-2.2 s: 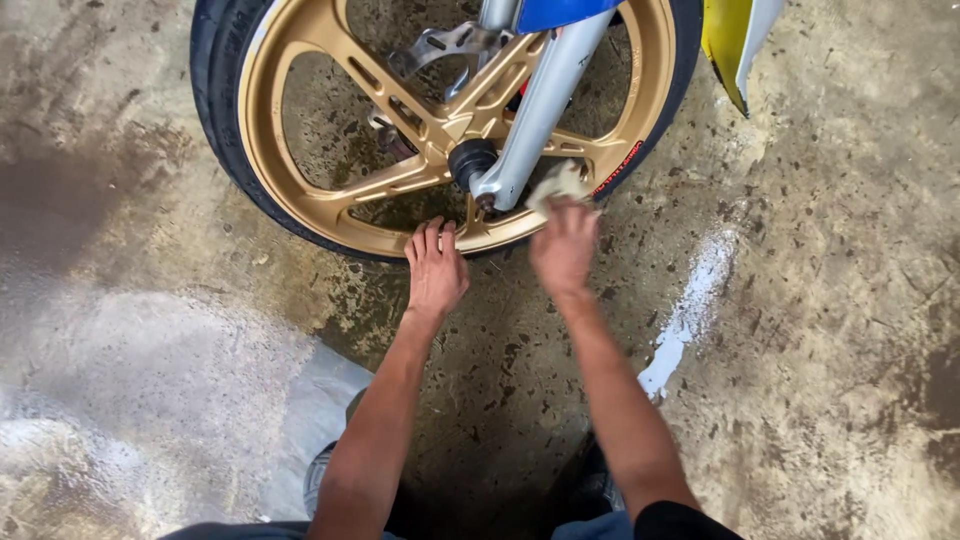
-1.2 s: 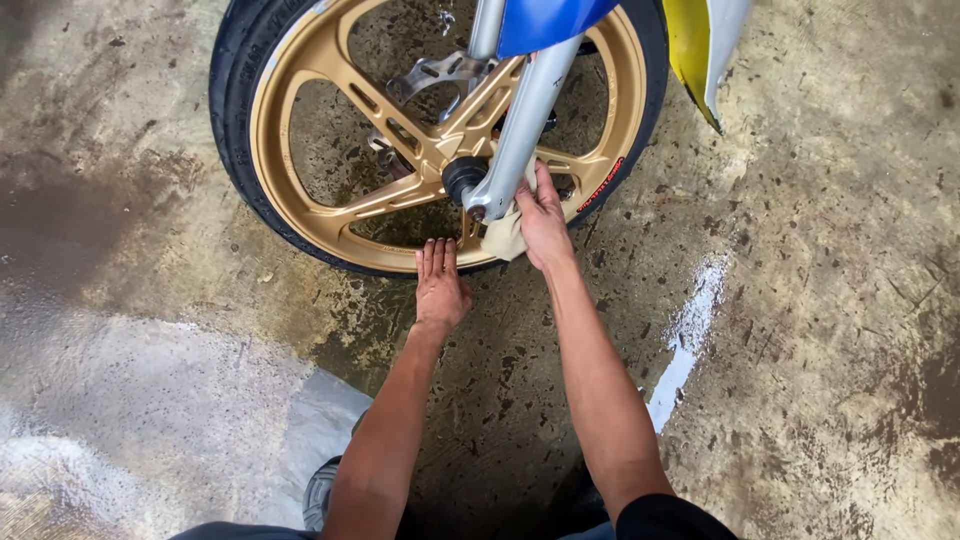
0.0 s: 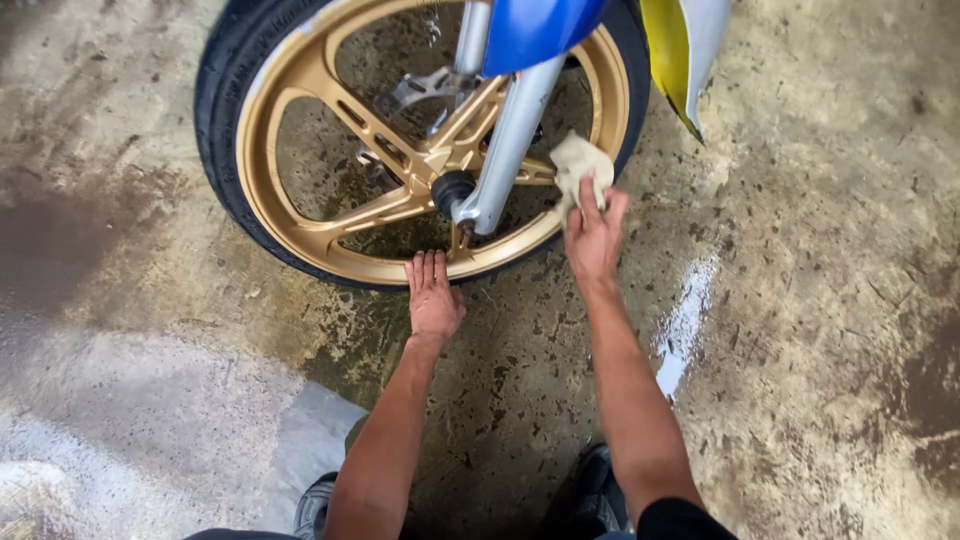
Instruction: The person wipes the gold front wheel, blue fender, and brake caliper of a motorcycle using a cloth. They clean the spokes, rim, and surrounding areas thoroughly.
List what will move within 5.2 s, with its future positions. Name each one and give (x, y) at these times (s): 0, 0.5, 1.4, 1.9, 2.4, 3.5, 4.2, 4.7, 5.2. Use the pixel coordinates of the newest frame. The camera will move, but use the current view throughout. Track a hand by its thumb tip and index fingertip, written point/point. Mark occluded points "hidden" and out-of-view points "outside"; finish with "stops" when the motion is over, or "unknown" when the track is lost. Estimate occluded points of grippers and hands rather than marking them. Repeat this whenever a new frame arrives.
beige cleaning cloth: (581, 166) (604, 52) (629, 167) (608, 58) (626, 117) (350, 142) (198, 115) outside outside
left hand: (451, 289)/(436, 249) (450, 287)/(438, 246) (450, 288)/(436, 247) (447, 292)/(435, 250) (447, 297)/(435, 251) (365, 138)/(374, 140) (268, 133)/(215, 96) (471, 7)/outside (394, 6)/outside
right hand: (580, 191)/(580, 162) (614, 61)/(630, 18) (627, 171)/(626, 159) (620, 65)/(638, 25) (633, 127)/(657, 99) (506, 232)/(485, 212) (480, 147)/(466, 123) (507, 140)/(570, 111) (514, 138)/(561, 76)

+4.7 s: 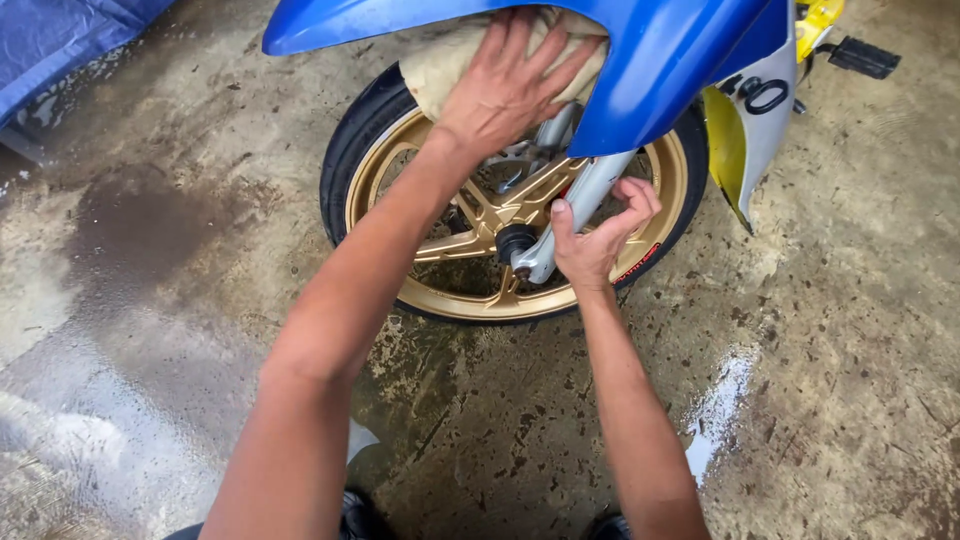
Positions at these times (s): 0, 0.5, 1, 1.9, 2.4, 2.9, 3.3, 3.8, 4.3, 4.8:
beige cleaning cloth: (477, 67) (456, 61) (398, 79) (361, 264) (321, 202) (433, 295) (475, 300) (619, 287) (673, 94) (653, 169)
left hand: (547, 94)/(580, 31) (486, 86)/(505, 49) (431, 106)/(397, 70) (386, 259)/(369, 265) (365, 205)/(325, 208) (470, 289)/(459, 294) (525, 294)/(515, 304) (619, 297)/(615, 289) (503, 270)/(511, 260) (479, 252)/(480, 235)
right hand: (559, 199)/(616, 183) (565, 198)/(613, 155) (563, 202)/(602, 167) (541, 229)/(554, 201) (535, 281)/(563, 250) (544, 289)/(563, 262) (569, 290)/(569, 280) (633, 266)/(618, 262) (655, 111)/(698, 75) (645, 177)/(673, 161)

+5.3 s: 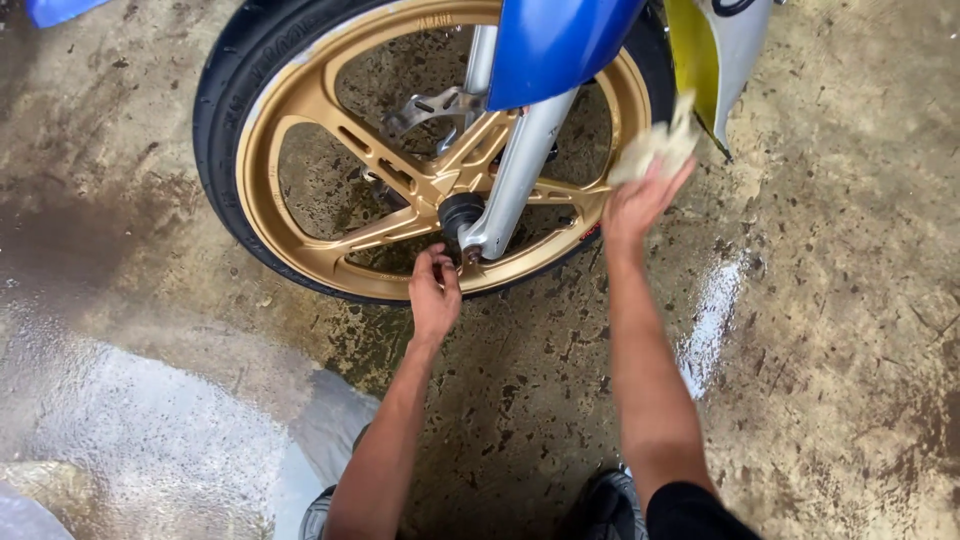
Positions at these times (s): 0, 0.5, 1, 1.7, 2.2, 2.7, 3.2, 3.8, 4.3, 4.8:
beige cleaning cloth: (657, 147) (555, 172) (548, 183) (415, 272) (465, 267) (480, 277) (391, 259) (510, 258) (507, 267) (374, 266)
left hand: (447, 266)/(447, 251) (454, 272)/(452, 254) (451, 272)/(447, 252) (428, 258)/(421, 251) (474, 293)/(468, 281) (479, 287)/(468, 265) (408, 287)/(408, 278) (538, 286)/(537, 259) (503, 298)/(510, 281) (382, 295)/(383, 290)
right hand: (658, 160)/(681, 137) (550, 187)/(575, 154) (548, 190)/(557, 153) (502, 284)/(504, 263) (502, 295)/(500, 265) (496, 293)/(494, 271) (528, 275)/(519, 261) (548, 270)/(545, 262) (523, 287)/(519, 286) (438, 306)/(428, 293)

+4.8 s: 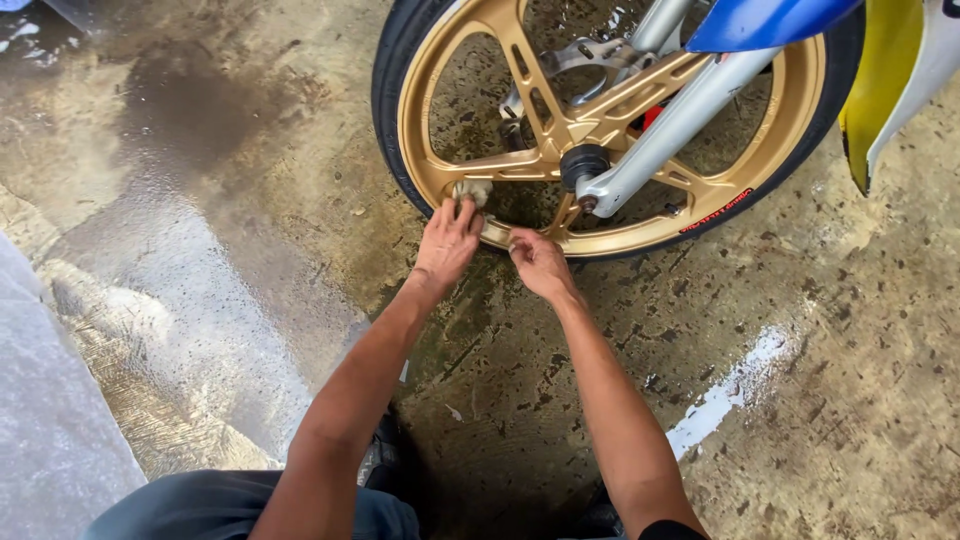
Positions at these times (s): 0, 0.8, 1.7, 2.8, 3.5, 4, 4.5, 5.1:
beige cleaning cloth: (471, 193) (476, 146) (745, 81) (800, 151) outside outside (784, 91) (735, 32)
gold motorcycle front wheel with black tire: (571, 143) (571, 143) (571, 143) (575, 200) (626, 192) (625, 199) (635, 208) (635, 208)
left hand: (469, 223)/(471, 219) (486, 177)/(484, 151) (385, 55)/(360, 33) (491, 239)/(496, 232) (643, 318)/(611, 283) (649, 310)/(618, 283) (608, 167)/(622, 166) (626, 174)/(656, 121)
right hand: (515, 250)/(508, 237) (529, 233)/(520, 220) (691, 92)/(758, 71) (781, 141)/(827, 130) outside (827, 125)/outside (683, 196)/(692, 140) (734, 113)/outside

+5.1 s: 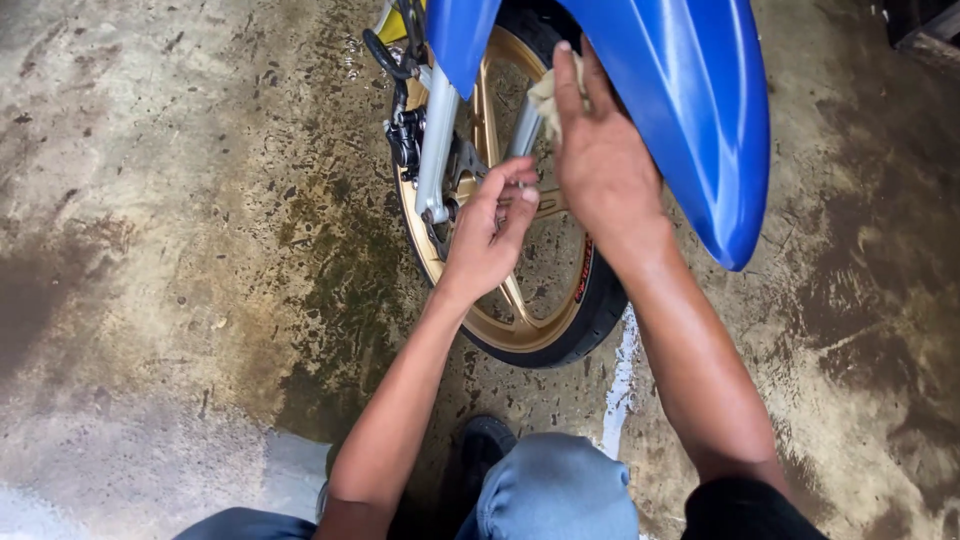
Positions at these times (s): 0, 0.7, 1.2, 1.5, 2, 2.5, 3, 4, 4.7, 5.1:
beige cleaning cloth: (555, 93) (612, 157) (531, 121) (539, 42) (561, 79) (562, 52) (575, 80) (550, 46) (569, 70) (576, 164)
gold motorcycle front wheel with black tire: (502, 202) (502, 202) (502, 202) (502, 202) (498, 199) (491, 184) (476, 181) (476, 181) (466, 179) (482, 184)
left hand: (530, 210)/(531, 165) (554, 133)/(563, 117) (462, 152)/(465, 134) (563, 115)/(547, 53) (575, 134)/(583, 89) (575, 120)/(578, 76) (583, 106)/(598, 73) (563, 79)/(527, 36) (578, 115)/(550, 60) (584, 201)/(574, 165)
right hand: (577, 142)/(570, 68) (590, 204)/(589, 138) (546, 81)/(568, 48) (535, 127)/(561, 67) (622, 175)/(627, 140) (578, 220)/(620, 182) (579, 231)/(625, 212) (578, 239)/(609, 184) (562, 281)/(612, 223) (564, 291)/(624, 247)

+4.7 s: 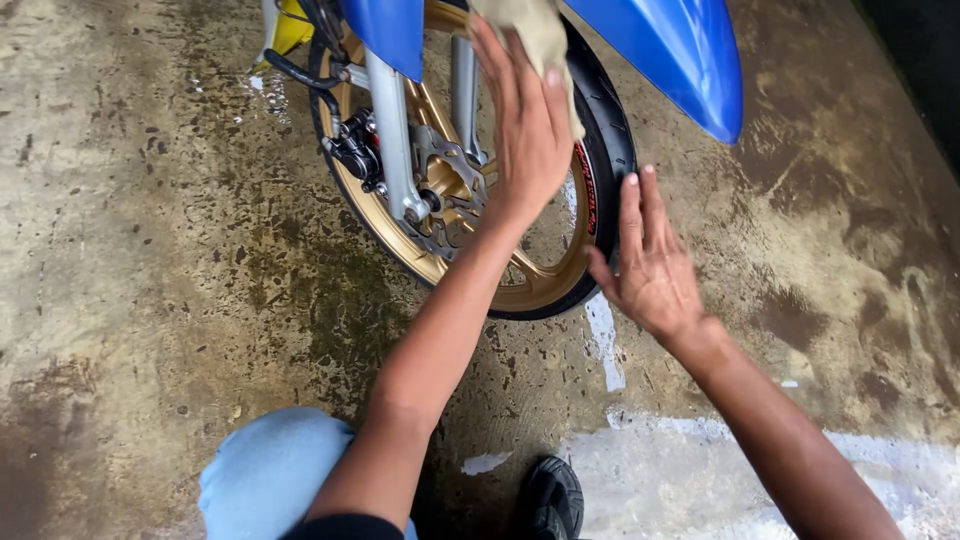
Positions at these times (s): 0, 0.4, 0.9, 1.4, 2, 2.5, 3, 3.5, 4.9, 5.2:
beige cleaning cloth: (533, 37) (548, 129) (506, 82) (464, 61) (585, 113) (596, 101) (583, 78) (572, 65) (519, 284) (584, 233)
left hand: (554, 79)/(511, 33) (567, 162)/(547, 130) (524, 110)/(495, 96) (474, 71)/(467, 78) (603, 175)/(595, 118) (619, 182)/(601, 129) (606, 155)/(575, 102) (597, 150)/(576, 86) (531, 316)/(515, 285) (597, 261)/(573, 217)
right hand: (592, 243)/(629, 171) (585, 253)/(640, 190) (596, 189)/(597, 105) (582, 159)/(632, 85) (606, 166)/(606, 104) (612, 178)/(618, 121) (633, 116)/(605, 84) (592, 151)/(588, 120) (597, 189)/(597, 163) (597, 200)/(598, 180)

